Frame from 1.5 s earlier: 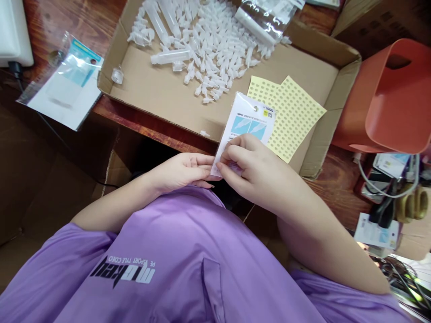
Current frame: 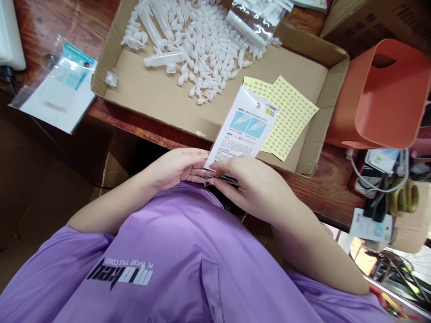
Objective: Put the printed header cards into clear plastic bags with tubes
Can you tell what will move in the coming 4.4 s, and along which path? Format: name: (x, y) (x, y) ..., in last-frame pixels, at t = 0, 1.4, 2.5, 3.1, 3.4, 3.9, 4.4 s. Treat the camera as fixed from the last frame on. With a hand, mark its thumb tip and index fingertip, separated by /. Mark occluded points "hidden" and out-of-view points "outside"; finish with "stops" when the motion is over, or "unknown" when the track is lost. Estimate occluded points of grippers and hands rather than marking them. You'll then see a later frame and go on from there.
left hand: (214, 160)/(223, 160) (220, 169)/(227, 159) (217, 169)/(226, 162) (217, 170)/(226, 161) (214, 168)/(223, 162) (218, 165)/(224, 164) (218, 168)/(223, 164)
right hand: (214, 179)/(209, 169) (218, 189)/(213, 187) (220, 159)/(223, 165) (219, 159)/(221, 163) (220, 157)/(221, 163) (217, 158)/(218, 158) (217, 155)/(216, 157)

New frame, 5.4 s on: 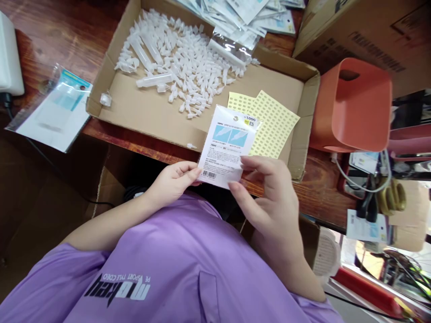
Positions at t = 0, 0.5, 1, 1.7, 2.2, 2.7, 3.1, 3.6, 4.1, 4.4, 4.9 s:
clear bag with header card and tubes: (227, 148) (224, 149) (219, 154) (215, 165) (214, 173) (222, 176) (223, 207) (208, 226) (209, 183) (215, 179) (219, 163)
left hand: (205, 169)/(207, 171) (211, 185)/(206, 175) (208, 185)/(209, 180) (205, 181)/(209, 181) (204, 184)/(206, 176) (211, 206)/(211, 173) (201, 204)/(204, 195) (197, 204)/(211, 194) (187, 196)/(193, 192) (183, 197)/(196, 180) (195, 189)/(194, 151)
right hand: (229, 185)/(239, 162) (239, 190)/(240, 189) (238, 189)/(236, 191) (238, 191)/(233, 198) (232, 202)/(228, 207) (226, 213)/(222, 220) (226, 217)/(215, 221) (218, 215)/(213, 208) (215, 218)/(213, 218) (222, 216)/(221, 219) (216, 202)/(218, 203)

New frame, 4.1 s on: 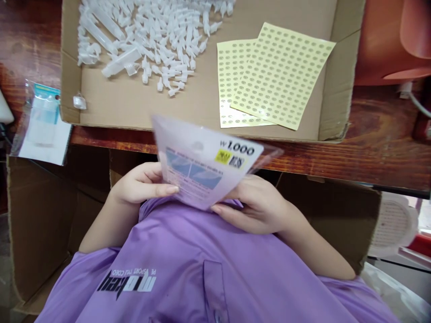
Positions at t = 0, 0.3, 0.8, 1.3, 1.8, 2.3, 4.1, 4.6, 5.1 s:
clear bag with header card and tubes: (202, 169) (208, 163) (206, 144) (176, 164) (162, 165) (168, 157) (205, 159) (211, 157) (211, 154)
clear bag with header card and tubes: (44, 124) (44, 124) (44, 124) (44, 124) (44, 124) (44, 124) hidden outside hidden
left hand: (177, 189)/(186, 183) (173, 190)/(190, 168) (184, 179)/(177, 136) (163, 192)/(166, 164) (148, 193)/(155, 162) (152, 188)/(158, 157) unknown
right hand: (215, 208)/(213, 208) (221, 206)/(220, 208) (212, 189)/(212, 192) (223, 145)/(213, 148) (197, 140)/(201, 149) (201, 147)/(200, 153) (226, 156)/(227, 156) (236, 158)/(233, 158) (236, 149)/(239, 145)

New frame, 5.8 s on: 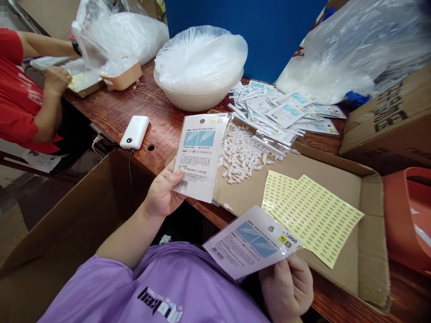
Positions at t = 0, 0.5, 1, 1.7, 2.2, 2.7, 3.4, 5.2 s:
clear bag with header card and tubes: (251, 243) (245, 241) (245, 243) (250, 243) (246, 243) (246, 244) (249, 239) (232, 219)
clear bag with header card and tubes: (200, 156) (191, 162) (207, 161) (176, 133) (187, 126) (195, 131) stops
left hand: (182, 170)/(188, 156) (186, 191)/(182, 179) (188, 193)/(187, 181) (164, 148)/(171, 133) (178, 140)/(188, 125) (200, 163)/(201, 149) (168, 178)/(175, 174) (208, 205)/(220, 192)
right hand: (275, 257)/(275, 253) (271, 259)/(269, 256) (273, 257)/(270, 254) (275, 259)/(276, 256) (275, 258)/(274, 256) (276, 257)/(275, 253) (273, 244)/(276, 246) (240, 226)/(224, 211)

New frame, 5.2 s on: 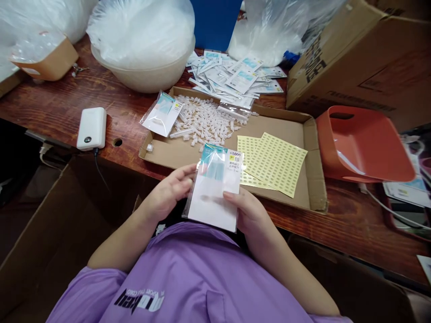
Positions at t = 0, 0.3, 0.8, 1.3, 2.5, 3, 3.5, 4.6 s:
clear bag with header card and tubes: (215, 188) (222, 190) (225, 181) (218, 180) hidden (391, 224) (413, 221) (383, 213)
white power bank: (92, 127) (92, 127) (92, 127) (92, 127) (97, 129) (110, 138) hidden (117, 117)
left hand: (190, 182)/(199, 168) (214, 199)/(212, 174) (217, 193)/(213, 173) (208, 190)/(208, 168) (109, 128)/(89, 123) (96, 132)/(118, 121) unknown
right hand: (223, 191)/(207, 184) (221, 203)/(211, 189) (213, 210)/(248, 164) (212, 204)/(246, 164) unknown

